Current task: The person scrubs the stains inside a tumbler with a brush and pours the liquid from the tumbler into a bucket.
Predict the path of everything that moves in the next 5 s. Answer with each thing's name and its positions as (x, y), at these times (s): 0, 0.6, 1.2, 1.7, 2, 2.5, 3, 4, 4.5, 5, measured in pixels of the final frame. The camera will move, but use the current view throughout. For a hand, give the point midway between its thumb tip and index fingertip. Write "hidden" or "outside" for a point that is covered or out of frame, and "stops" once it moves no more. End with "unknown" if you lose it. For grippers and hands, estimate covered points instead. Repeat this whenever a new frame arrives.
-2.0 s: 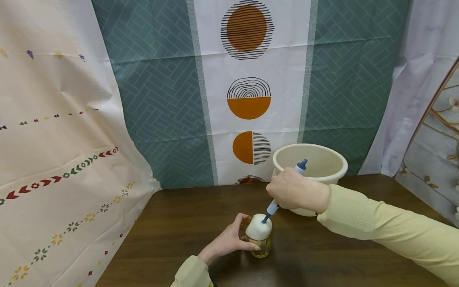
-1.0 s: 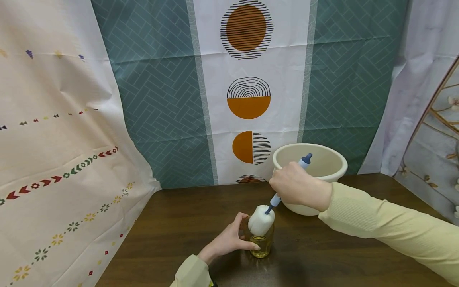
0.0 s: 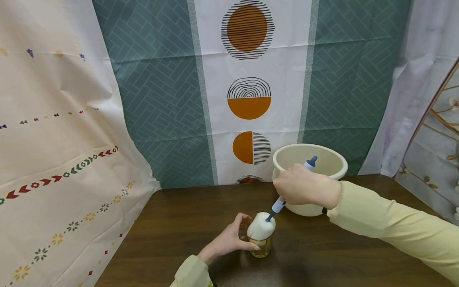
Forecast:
sponge brush with blue handle: (280, 203) (281, 202) (289, 201) (296, 204) (301, 207) (305, 211) (310, 209) (355, 223) (354, 236) (355, 242)
right hand: (282, 197) (284, 199) (293, 204) (301, 209) (307, 212) (309, 215) (314, 212) (359, 225) (357, 239) (357, 247)

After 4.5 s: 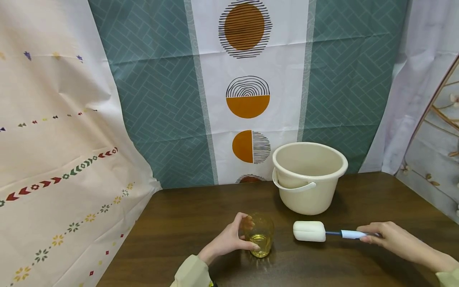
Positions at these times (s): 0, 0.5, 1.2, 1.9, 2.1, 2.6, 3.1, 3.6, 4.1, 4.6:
sponge brush with blue handle: (354, 234) (355, 241) (356, 244) stops
right hand: (357, 238) (357, 246) (360, 249) (352, 221) (357, 198) (346, 163) (337, 156) stops

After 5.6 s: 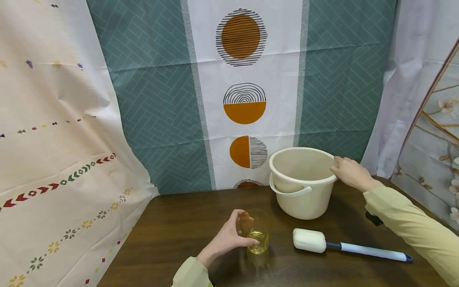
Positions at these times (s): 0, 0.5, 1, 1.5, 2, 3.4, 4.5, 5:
amber glass tumbler: (256, 232) (253, 220) (253, 205) (252, 190) (255, 173) (263, 156) (267, 154) (271, 154)
left hand: (251, 229) (248, 214) (248, 201) (248, 184) (251, 166) (264, 153) (268, 151) (273, 153)

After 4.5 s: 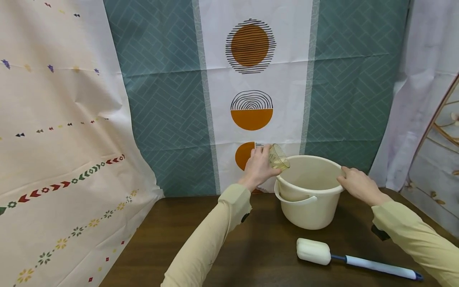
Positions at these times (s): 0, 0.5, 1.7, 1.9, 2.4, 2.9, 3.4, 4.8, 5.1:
amber glass tumbler: (273, 160) (277, 160) (282, 163) (283, 164) (281, 162) (269, 161) (258, 180) (258, 235) (258, 239)
left hand: (274, 157) (279, 159) (285, 159) (287, 157) (283, 160) (269, 162) (254, 176) (254, 229) (254, 233)

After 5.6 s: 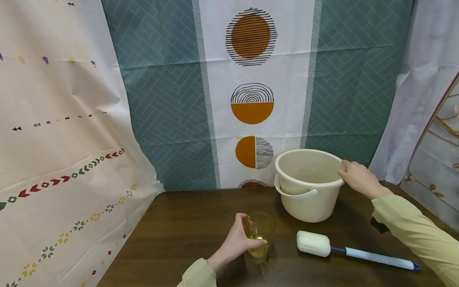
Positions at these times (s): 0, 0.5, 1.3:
left hand: (255, 229) (256, 232) (252, 238)

